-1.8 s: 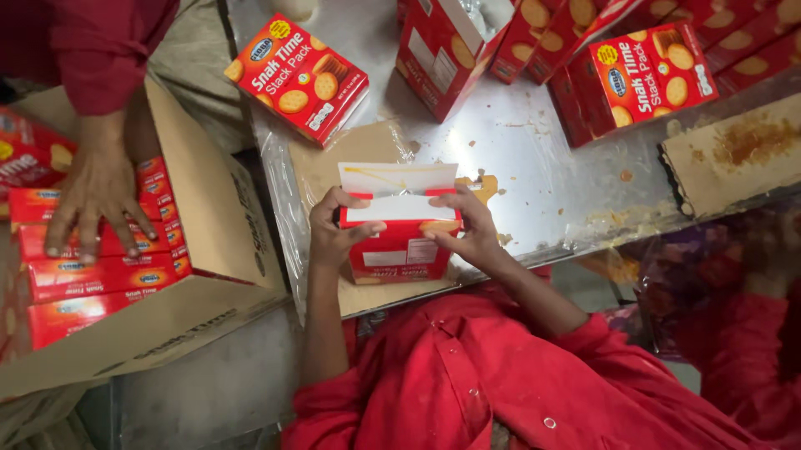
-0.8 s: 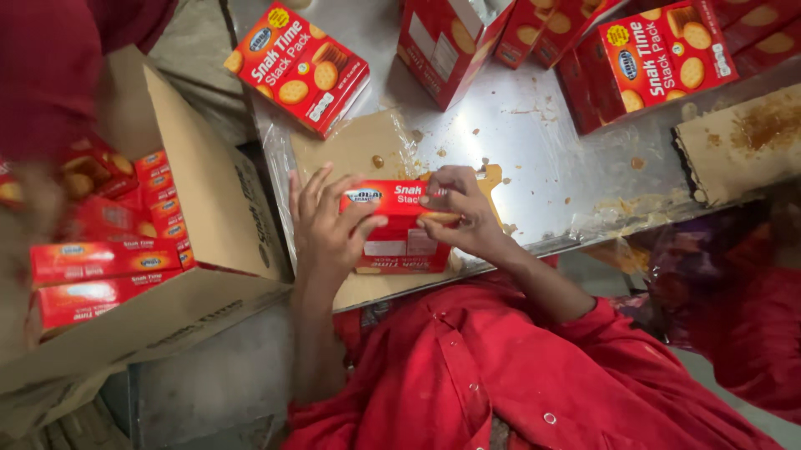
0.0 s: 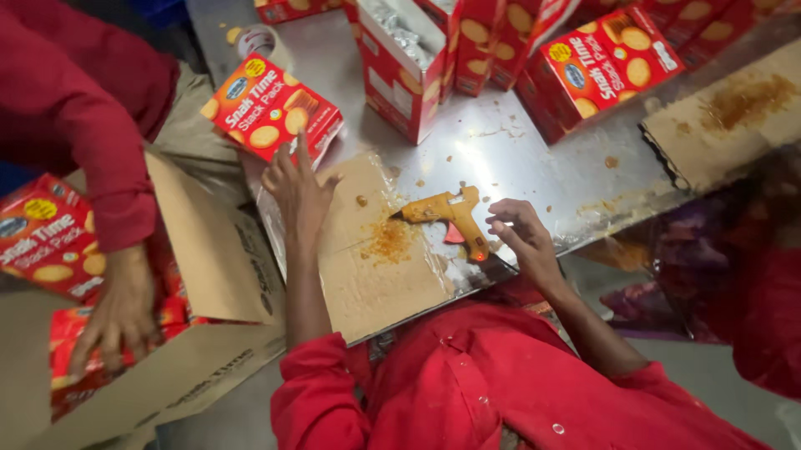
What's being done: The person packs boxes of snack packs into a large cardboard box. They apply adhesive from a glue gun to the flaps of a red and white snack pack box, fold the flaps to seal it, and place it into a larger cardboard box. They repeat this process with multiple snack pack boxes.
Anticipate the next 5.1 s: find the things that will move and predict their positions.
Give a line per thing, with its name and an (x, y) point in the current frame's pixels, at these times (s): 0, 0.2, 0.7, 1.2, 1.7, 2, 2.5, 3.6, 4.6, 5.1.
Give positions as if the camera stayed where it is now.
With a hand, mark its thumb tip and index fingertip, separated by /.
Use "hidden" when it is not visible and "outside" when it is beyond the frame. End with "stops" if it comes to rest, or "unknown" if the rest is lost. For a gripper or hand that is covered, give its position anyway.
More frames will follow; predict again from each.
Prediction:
yellow hot glue gun: (451, 212) (451, 212) (451, 212) (451, 212) (451, 212) (451, 212) (451, 212) (451, 212) (457, 194) (449, 190)
red Snak Time cracker box: (404, 69) (404, 69) (380, 98) (357, 270) (397, 250) (384, 251) (397, 268) (391, 268) (352, 259) (365, 256)
left hand: (342, 177)/(302, 125) (392, 117)/(361, 51) (393, 108)/(400, 104) (356, 304)/(276, 272) (369, 275)/(366, 246) (358, 266)/(344, 241) (375, 296)/(374, 294) (397, 293)/(366, 284) (351, 235)/(319, 228) (393, 239)/(358, 227)
right hand: (497, 225)/(492, 211) (491, 228)/(485, 214) (463, 227)/(485, 180) (428, 271)/(429, 223) (436, 272)/(448, 220) (419, 216)/(400, 212) (448, 256)/(437, 259) (414, 282)/(393, 270) (451, 231)/(450, 217) (445, 229)/(446, 217)

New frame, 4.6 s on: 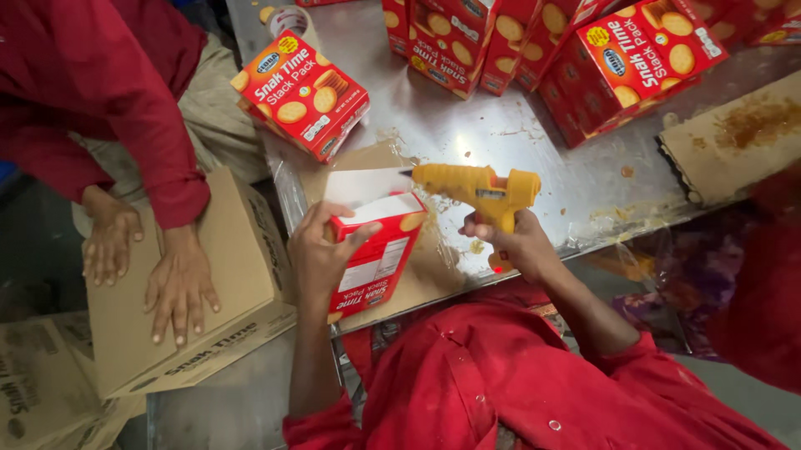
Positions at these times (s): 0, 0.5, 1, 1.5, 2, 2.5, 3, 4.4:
yellow hot glue gun: (486, 194) (478, 189) (500, 193) (467, 195) (477, 201) stops
red Snak Time cracker box: (373, 250) (387, 251) (386, 249) (360, 253) (396, 239) (391, 245) (393, 238) (278, 122)
red Snak Time cracker box: (448, 44) (448, 44) (448, 44) (448, 44) (448, 44) (448, 44) (448, 44) (463, 38)
left hand: (376, 225)/(344, 216) (419, 233)/(385, 218) (402, 229)/(369, 216) (352, 235)/(326, 226) (376, 245)/(356, 231) (373, 250)/(332, 222) (382, 242)/(373, 224) (461, 60)/(468, 59)
right hand: (476, 231)/(473, 217) (472, 228)/(470, 216) (490, 220)/(489, 211) (463, 216)/(464, 220) (434, 240)/(435, 204) (424, 240)/(449, 208) (422, 241)/(426, 222) (556, 221)/(548, 216)

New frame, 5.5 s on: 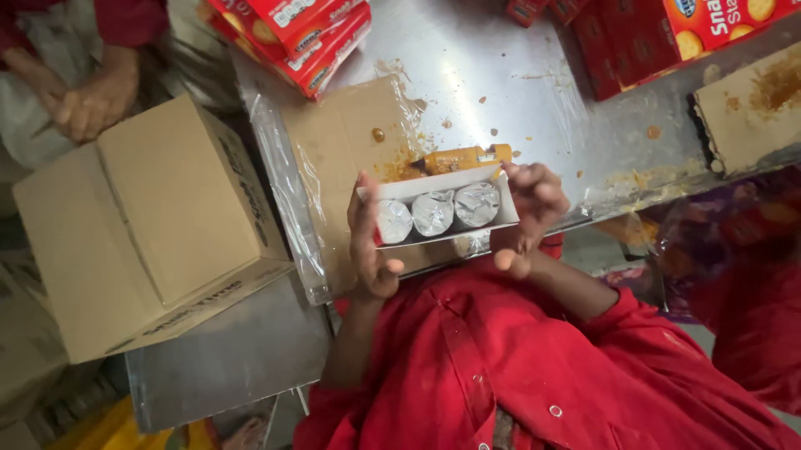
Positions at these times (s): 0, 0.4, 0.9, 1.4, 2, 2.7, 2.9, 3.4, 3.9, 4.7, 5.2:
yellow hot glue gun: (466, 159) (466, 159) (466, 159) (466, 159) (472, 156) (499, 158) (494, 143) (528, 149) (474, 159) (494, 156) (494, 156)
red Snak Time cracker box: (438, 210) (428, 210) (417, 196) (419, 191) (363, 212) (385, 211) (386, 210) (388, 203) (364, 203) (391, 197) (389, 194)
left hand: (395, 260)/(380, 197) (397, 233)/(399, 216) (388, 210)/(372, 190) (417, 216)/(384, 189) (366, 195)/(327, 176) (414, 203)/(384, 170) (414, 207)/(384, 173) (404, 200)/(370, 171) (363, 196)/(331, 169) (366, 205)/(337, 186) (372, 197)/(357, 187)
right hand: (501, 260)/(538, 186) (490, 224)/(464, 213) (438, 250)/(420, 217) (473, 201)/(465, 167) (475, 194)/(454, 166) (498, 202)/(484, 182) (487, 190)/(476, 177) (516, 179)/(509, 167) (488, 168)/(479, 172) (418, 201)/(445, 173) (418, 201)/(417, 181)

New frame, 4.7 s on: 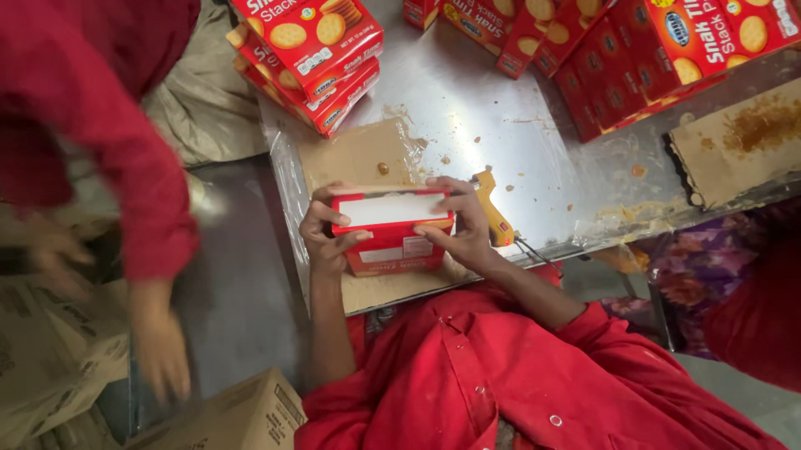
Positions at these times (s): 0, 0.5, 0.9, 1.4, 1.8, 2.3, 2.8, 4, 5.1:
yellow hot glue gun: (489, 206) (489, 206) (489, 206) (489, 206) (489, 206) (489, 206) (489, 206) (489, 206) (467, 224)
red Snak Time cracker box: (393, 228) (390, 225) (410, 234) outside outside outside outside outside hidden
red Snak Time cracker box: (524, 40) (524, 40) (524, 40) (524, 40) (524, 40) (539, 15) (439, 248) (416, 247) (367, 260)
left hand: (370, 235)/(344, 219) (376, 229)/(363, 219) (383, 251)/(403, 187) (349, 72)/(334, 5) (380, 178)/(348, 126) (370, 220)/(345, 191) (378, 297)/(374, 255) (391, 260)/(393, 256) (365, 256)/(331, 247)
right hand: (418, 233)/(440, 206) (417, 231)/(415, 211) (471, 243)/(470, 209) (574, 199)/(576, 185) (569, 63)/(598, 20) (524, 32)/(535, 19) (563, 233)/(555, 127) (464, 235)/(462, 232) (496, 235)/(480, 234)

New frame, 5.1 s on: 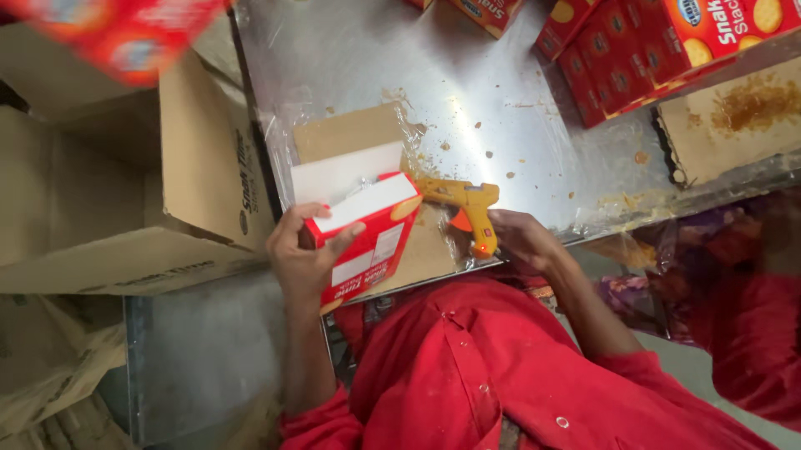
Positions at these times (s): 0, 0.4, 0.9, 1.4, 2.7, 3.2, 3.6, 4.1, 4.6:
yellow hot glue gun: (466, 202) (489, 154) (497, 182) (502, 170) (495, 178) stops
red Snak Time cracker box: (360, 231) (364, 222) (387, 230) (388, 228) (408, 218) (402, 220) (417, 224) (330, 32) (330, 32)
red Snak Time cracker box: (563, 27) (563, 27) (563, 27) (563, 27) (563, 27) (563, 27) (563, 27) (563, 27) outside
left hand: (359, 226)/(325, 215) (359, 206)/(325, 199) (417, 215)/(381, 196) (408, 215)/(374, 196) (388, 229)/(367, 206) (390, 229)/(373, 202) (382, 233)/(403, 186) (356, 181)/(329, 118) (414, 207)/(387, 162)
right hand: (494, 215)/(478, 213) (483, 222)/(469, 178) (490, 229)/(487, 211) (493, 213)/(494, 195) (437, 228)/(442, 198) (432, 224)/(438, 195) (445, 252)/(444, 224) (515, 155)/(530, 111) outside

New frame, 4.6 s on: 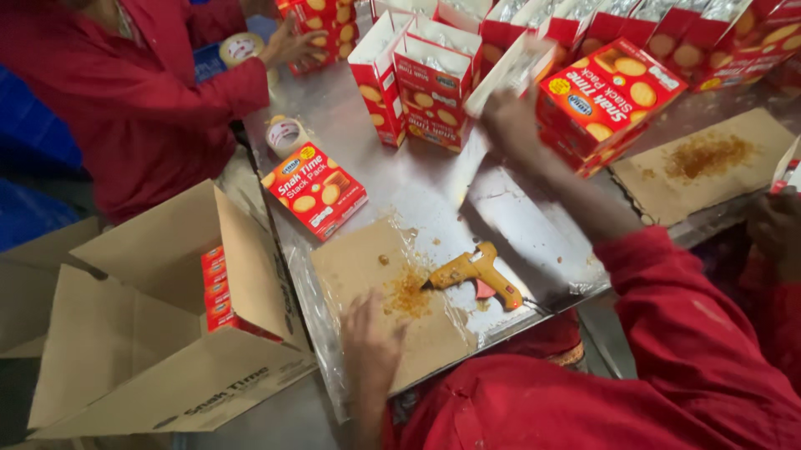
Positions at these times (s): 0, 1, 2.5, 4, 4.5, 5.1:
yellow hot glue gun: (476, 270) (476, 270) (464, 270) (459, 289) (482, 283) (475, 288)
red Snak Time cracker box: (507, 100) (423, 352) (361, 357) (383, 375) (382, 368) (376, 361)
left hand: (403, 323)/(370, 289) (404, 396)/(347, 342) (350, 372)/(319, 364) (408, 345)/(376, 334) (395, 341)/(362, 331) (361, 369)/(334, 354)
right hand: (481, 116)/(486, 113) (473, 384)/(500, 309) (487, 290)/(483, 259) (452, 330)/(456, 288) (475, 312)/(477, 292) (490, 298)/(509, 278)

